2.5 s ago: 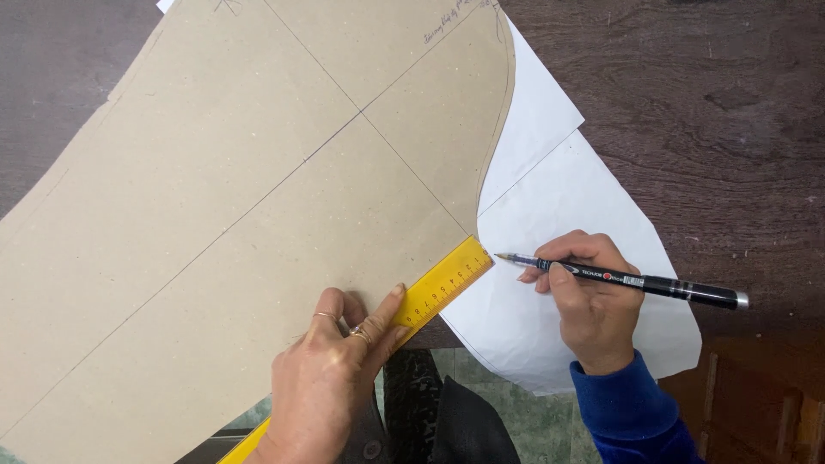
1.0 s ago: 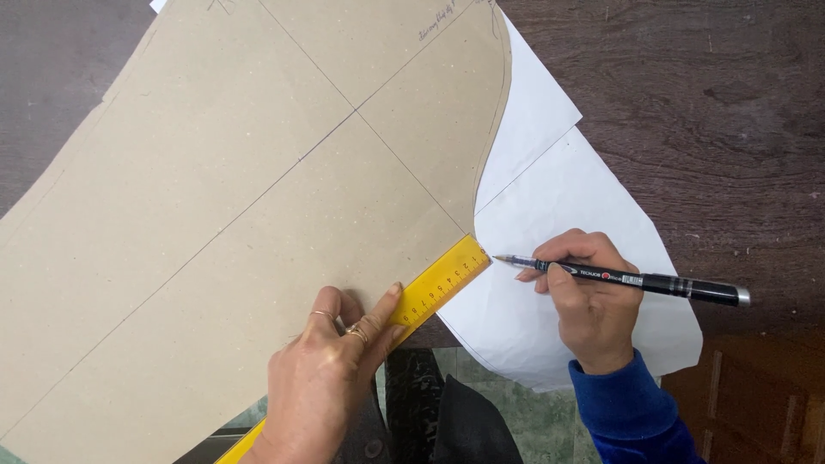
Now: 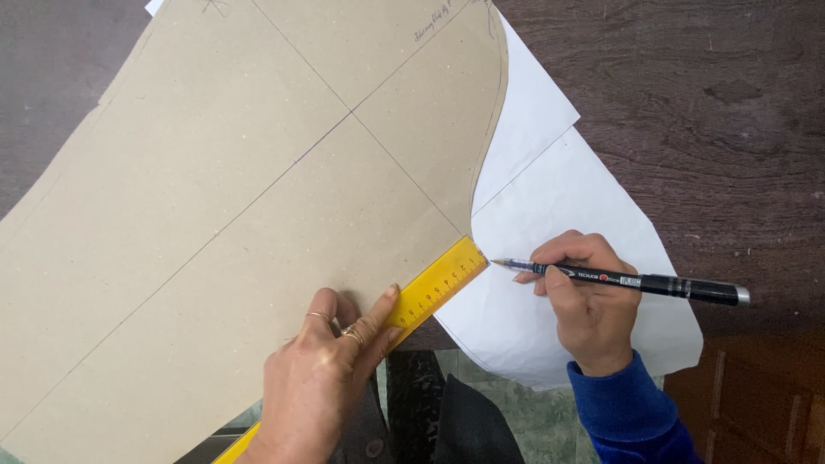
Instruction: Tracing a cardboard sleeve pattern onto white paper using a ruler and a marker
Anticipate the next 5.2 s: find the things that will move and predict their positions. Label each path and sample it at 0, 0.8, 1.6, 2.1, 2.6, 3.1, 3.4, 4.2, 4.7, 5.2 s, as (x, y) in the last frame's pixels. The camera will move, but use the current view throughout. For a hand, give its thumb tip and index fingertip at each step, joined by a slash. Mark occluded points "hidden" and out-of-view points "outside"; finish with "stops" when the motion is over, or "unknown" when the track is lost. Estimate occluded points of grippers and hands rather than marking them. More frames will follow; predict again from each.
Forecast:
yellow ruler: (259, 437) (259, 435) (256, 435) (256, 435) (255, 434) (253, 434) (253, 435) (266, 425) (444, 297) (258, 238)
black marker pen: (620, 280) (620, 278) (611, 278) (612, 278) (617, 280) (607, 280) (618, 279) (609, 191) outside outside
left hand: (391, 337)/(394, 289) (391, 337)/(394, 289) (394, 338)/(395, 292) (391, 339)/(397, 292) (391, 339)/(396, 291) (389, 337)/(396, 289) (390, 336)/(395, 288) (397, 333)/(394, 292) (417, 299)/(381, 318) (206, 236)/(182, 269)
right hand: (550, 266)/(542, 260) (550, 265)/(542, 259) (542, 263)/(532, 258) (543, 262)/(533, 260) (547, 265)/(535, 262) (535, 263)/(527, 257) (546, 264)/(536, 263) (547, 145)/(532, 132) outside outside

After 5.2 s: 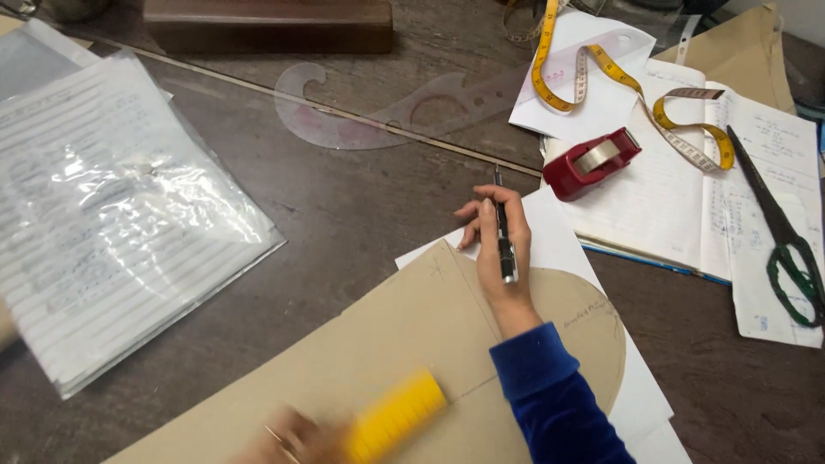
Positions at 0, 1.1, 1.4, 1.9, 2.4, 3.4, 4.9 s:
yellow ruler: (380, 425) (243, 325) (239, 339) (237, 336) (233, 344) stops
black marker pen: (503, 227) (489, 249) (538, 242) (529, 238) (526, 234) (534, 238) (536, 239)
left hand: (341, 414)/(309, 437) (364, 262)/(369, 241) (365, 269)/(371, 252) (363, 269)/(359, 261) (362, 268)/(353, 267) stops
right hand: (486, 201)/(476, 195) (465, 235)/(472, 219) (506, 223)/(494, 199) (490, 229)/(488, 228) (484, 225)/(483, 223) (491, 230)/(484, 229) (493, 233)/(487, 232)

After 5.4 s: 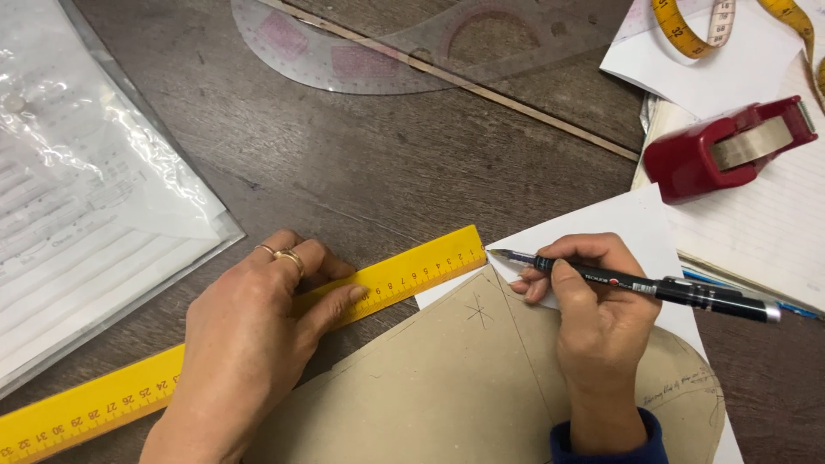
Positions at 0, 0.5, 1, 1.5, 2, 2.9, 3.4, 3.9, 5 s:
yellow ruler: (165, 375) (163, 374) (159, 375) (138, 357) (180, 335) (131, 414) stops
black marker pen: (634, 284) (628, 285) (625, 285) (652, 285) (648, 280) (810, 416) outside outside (736, 442)
brown cardboard sleeve pattern: (451, 432) (451, 432) (451, 432) (451, 432) (451, 432) (451, 432) (451, 432) outside outside
left hand: (356, 292)/(346, 290) (353, 290)/(344, 288) (352, 291)/(341, 288) (332, 263)/(315, 262) (355, 239)/(339, 238) (463, 382)/(453, 333) (466, 388)/(457, 349) (483, 387)/(426, 343) (461, 389)/(486, 358)
right hand: (559, 263)/(547, 255) (552, 265)/(541, 255) (550, 262)/(537, 256) (580, 249)/(563, 241) (583, 242)/(564, 230) (774, 358)/(726, 312) outside outside (701, 403)/(724, 407)

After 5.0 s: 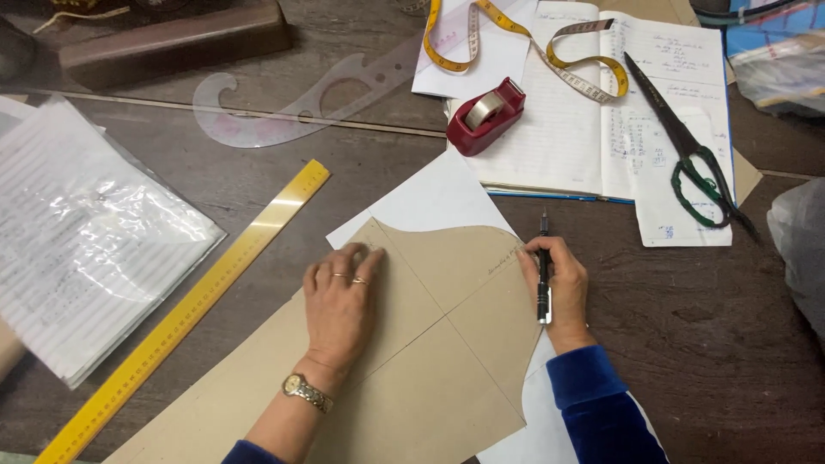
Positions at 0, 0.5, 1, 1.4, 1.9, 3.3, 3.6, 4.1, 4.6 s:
black marker pen: (544, 269) (543, 268) (547, 268) (550, 268) (550, 267) (545, 252) (544, 250) (546, 253) (542, 256)
brown cardboard sleeve pattern: (346, 389) (348, 384) (344, 388) (343, 389) (343, 388) (333, 377) stops
left hand: (372, 279)/(378, 255) (404, 276)/(395, 237) (392, 277)/(396, 231) (391, 273)/(390, 229) (391, 274)/(388, 229) (429, 290)/(395, 226) (429, 287)/(397, 225) (428, 287)/(394, 226) (248, 257)/(212, 235)

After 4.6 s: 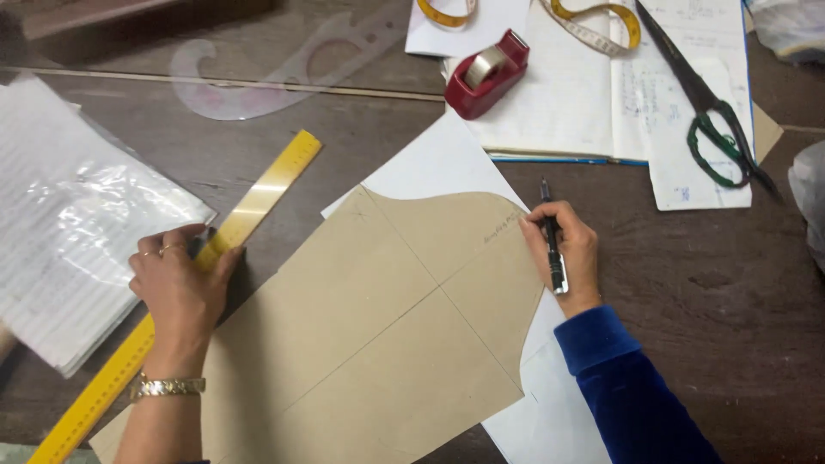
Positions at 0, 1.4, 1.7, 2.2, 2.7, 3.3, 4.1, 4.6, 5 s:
yellow ruler: (168, 309) (439, 301) (438, 299) (434, 298) (437, 292) stops
black marker pen: (552, 237) (549, 241) (552, 241) (581, 458) outside outside outside outside (581, 454)
left hand: (238, 249)/(198, 227) (405, 263)/(367, 205) (424, 278)/(386, 211) stops
right hand: (523, 221)/(534, 222) (518, 226)/(525, 223) (521, 225)/(528, 221) (525, 449)/(552, 419) (534, 444)/(558, 435) (534, 442)/(561, 438) (535, 441)/(561, 443) (536, 440)/(561, 445) (535, 438)/(557, 432)

